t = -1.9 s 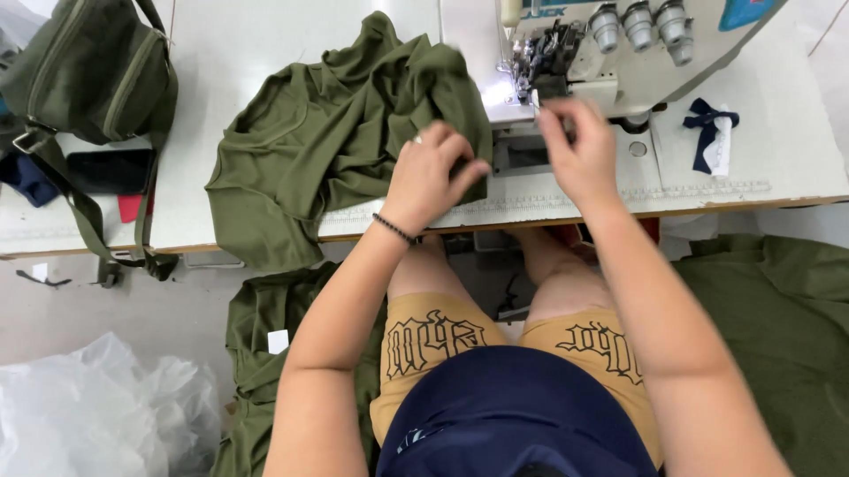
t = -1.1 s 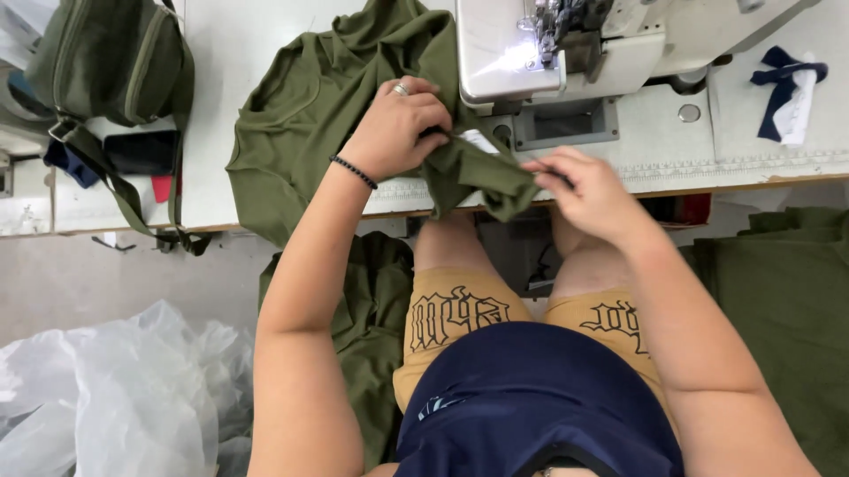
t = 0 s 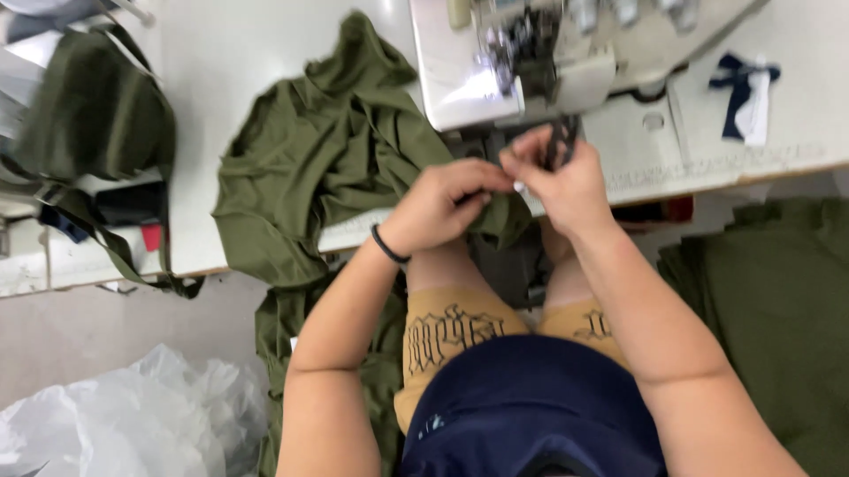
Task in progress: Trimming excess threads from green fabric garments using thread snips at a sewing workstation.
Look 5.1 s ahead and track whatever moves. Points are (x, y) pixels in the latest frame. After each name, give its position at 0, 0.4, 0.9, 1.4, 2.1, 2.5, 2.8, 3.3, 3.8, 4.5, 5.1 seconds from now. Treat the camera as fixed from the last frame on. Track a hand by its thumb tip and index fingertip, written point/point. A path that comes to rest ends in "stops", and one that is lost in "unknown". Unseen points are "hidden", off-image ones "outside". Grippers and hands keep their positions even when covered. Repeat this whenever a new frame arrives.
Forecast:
black thread snips: (561, 142) (516, 184) (543, 171) (543, 191) (515, 210) (515, 212) (544, 202) (530, 209) (531, 177) (525, 165) (535, 146)
left hand: (486, 191)/(505, 188) (479, 185)/(501, 144) (453, 175)/(471, 129) (473, 202)/(491, 184) (473, 197)/(481, 195) (474, 200)/(483, 197) (488, 207)/(493, 205) (498, 208)/(493, 206) (454, 203)/(473, 197) (462, 193)/(455, 192) (501, 181)/(501, 150)
right hand: (508, 148)/(517, 143) (511, 165)/(498, 169) (510, 188)/(523, 183) (495, 197)/(523, 200) (502, 204)/(492, 190) (501, 208)/(491, 195) (538, 178)/(526, 194) (510, 207)/(511, 204) (497, 187)/(497, 189) (508, 169)/(506, 168) (517, 128)/(534, 165)

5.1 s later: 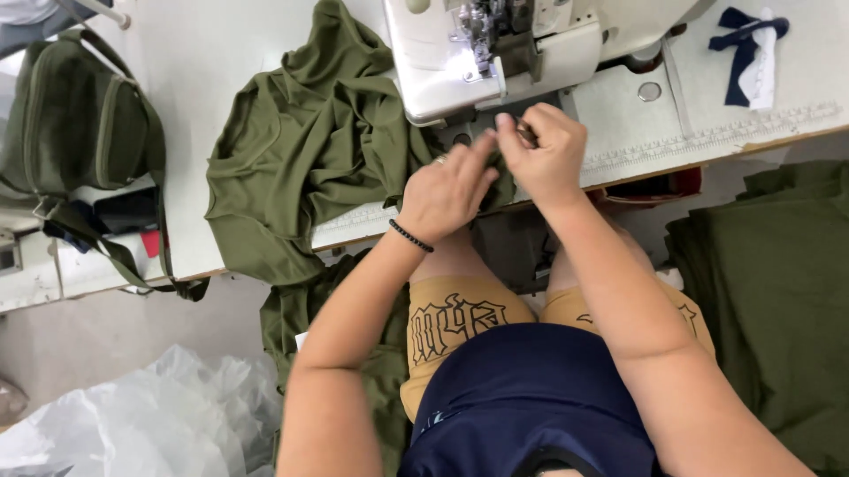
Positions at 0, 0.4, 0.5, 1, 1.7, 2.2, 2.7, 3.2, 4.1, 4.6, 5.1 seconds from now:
black thread snips: (525, 133) (542, 135) (543, 135) (555, 132) (540, 147) (559, 150) (551, 156) (501, 205) (504, 205) (512, 228) (531, 198)
left hand: (491, 172)/(489, 139) (466, 180)/(459, 170) (462, 183)/(454, 179) (447, 177)/(430, 171) (411, 170)/(409, 173) (426, 180)/(418, 183) (465, 190)/(465, 183) (460, 194)/(468, 190) (469, 200)/(476, 198) (478, 198)/(484, 202) (484, 208)/(479, 206)
right hand: (506, 114)/(525, 152) (530, 117)/(545, 150) (534, 117)/(546, 147) (511, 131)/(529, 139) (496, 156)/(533, 162) (505, 166)/(551, 174) (514, 143)/(542, 150) (484, 201)/(478, 189) (493, 203)/(487, 213) (508, 188)/(497, 212) (507, 205)/(503, 190)

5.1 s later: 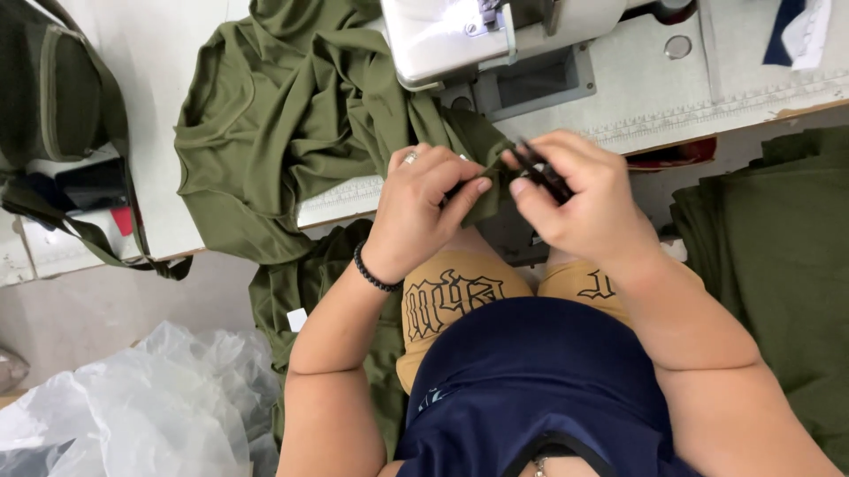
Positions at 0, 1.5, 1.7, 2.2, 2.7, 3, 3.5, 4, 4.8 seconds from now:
olive green shirt: (313, 117) (298, 106) (298, 102) (303, 101) (309, 101) (308, 102) (317, 105) (318, 108) (312, 113)
black thread snips: (539, 170) (495, 124) (479, 129) (491, 109) (497, 105) (502, 100) (574, 62) (498, 142) (507, 154)
left hand: (485, 181)/(479, 178) (455, 169)/(460, 180) (443, 167)/(448, 179) (455, 169)/(464, 165) (441, 170)/(442, 169) (430, 169)/(426, 171) (391, 173)/(397, 165) (429, 192)/(402, 172) (413, 170)/(398, 166)
right hand: (511, 177)/(507, 160) (477, 151)/(470, 153) (466, 156)/(458, 157) (475, 136)/(472, 146) (473, 139)/(467, 143) (476, 135)/(472, 135) (531, 98)/(534, 108) (455, 153)/(459, 160) (471, 180)/(483, 168)

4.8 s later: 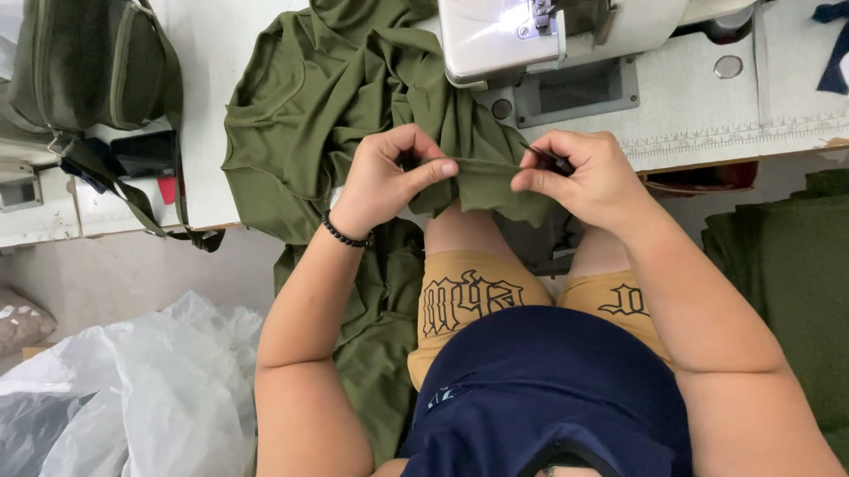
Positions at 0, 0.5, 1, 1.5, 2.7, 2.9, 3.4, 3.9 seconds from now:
black thread snips: (549, 159) (568, 152) (535, 185) (542, 193) (563, 171) (565, 176) (552, 171) (551, 176)
left hand: (455, 166)/(440, 162) (475, 172)/(491, 169) (487, 176)/(499, 172) (491, 180)/(503, 175) (505, 186)/(501, 183) (508, 184)/(501, 180) (510, 185)/(529, 178) (509, 181)/(512, 176)
right hand: (511, 182)/(523, 171) (518, 183)/(545, 166) (538, 180)/(522, 180) (530, 189)/(516, 180) (542, 183)/(536, 184) (537, 186)/(532, 179) (538, 197)/(538, 201) (522, 191)/(519, 183)

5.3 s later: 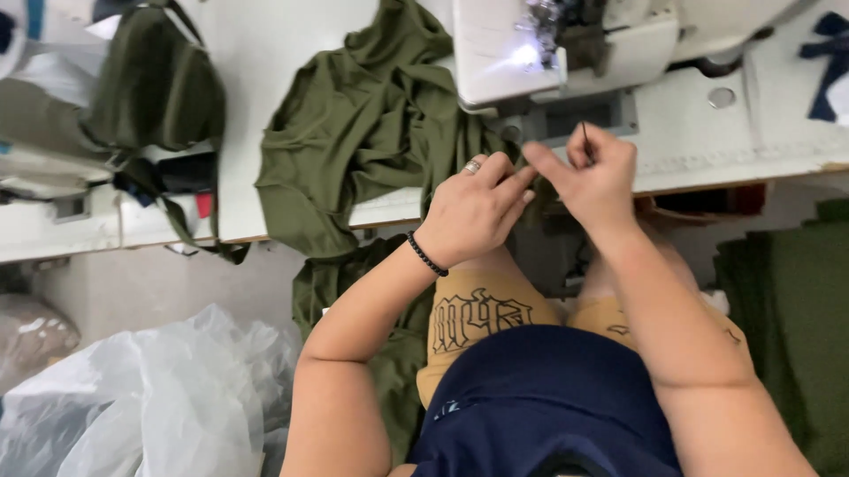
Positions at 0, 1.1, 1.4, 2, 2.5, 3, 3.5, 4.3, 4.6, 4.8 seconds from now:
black thread snips: (588, 143) (606, 129) (619, 119) (633, 99) (552, 174) (787, 91) (561, 168) (571, 163) (564, 146) (562, 185)
left hand: (527, 189)/(530, 169) (498, 187)/(478, 188) (490, 186)/(471, 190) (440, 180)/(425, 179) (494, 214)/(465, 192) (474, 176)/(476, 166) (493, 170)/(470, 171) (500, 205)/(494, 182) (497, 182)/(499, 174) (496, 175)/(498, 171)
right hand: (531, 144)/(580, 171) (602, 113)/(618, 148) (618, 110)/(632, 141) (628, 111)/(638, 124) (503, 200)/(545, 192) (777, 26)/(809, 50) (517, 200)/(558, 200) (527, 178)/(567, 185) (527, 158)/(559, 143) (551, 181)/(544, 160)

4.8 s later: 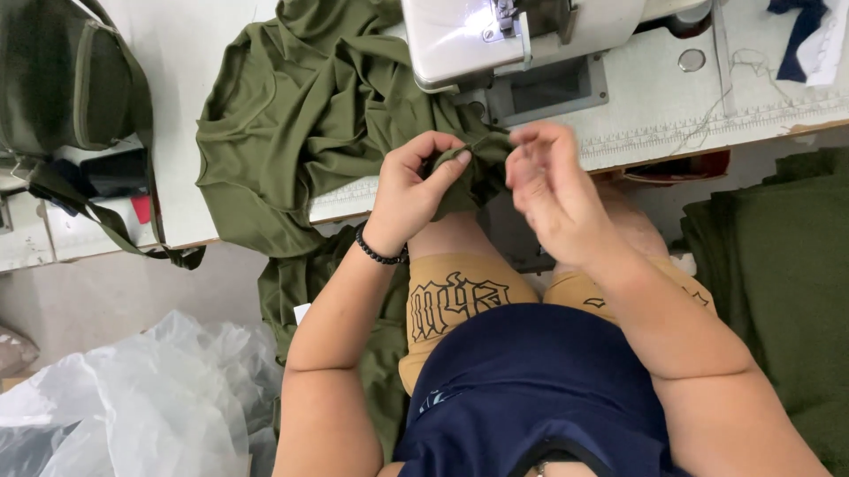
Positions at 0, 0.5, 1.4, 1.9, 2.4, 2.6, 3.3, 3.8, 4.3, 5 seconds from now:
black thread snips: (533, 166) (505, 182) (526, 192) (539, 165) (540, 120) (523, 178) (514, 178) (548, 169) (534, 131) (514, 183)
left hand: (462, 156)/(464, 152) (459, 159)/(467, 158) (480, 174)/(481, 170) (466, 174)/(473, 170) (463, 167)/(477, 160) (457, 161)/(467, 152) (465, 170)/(475, 160) (462, 174)/(474, 165) (479, 170)/(475, 150) (470, 162)/(478, 163)
right hand: (522, 162)/(512, 138) (489, 176)/(479, 156) (504, 177)/(494, 174) (492, 171)/(497, 146) (515, 121)/(517, 101) (514, 169)/(505, 149) (497, 172)/(488, 157) (498, 181)/(506, 150) (505, 136)/(507, 146) (503, 183)/(493, 161)

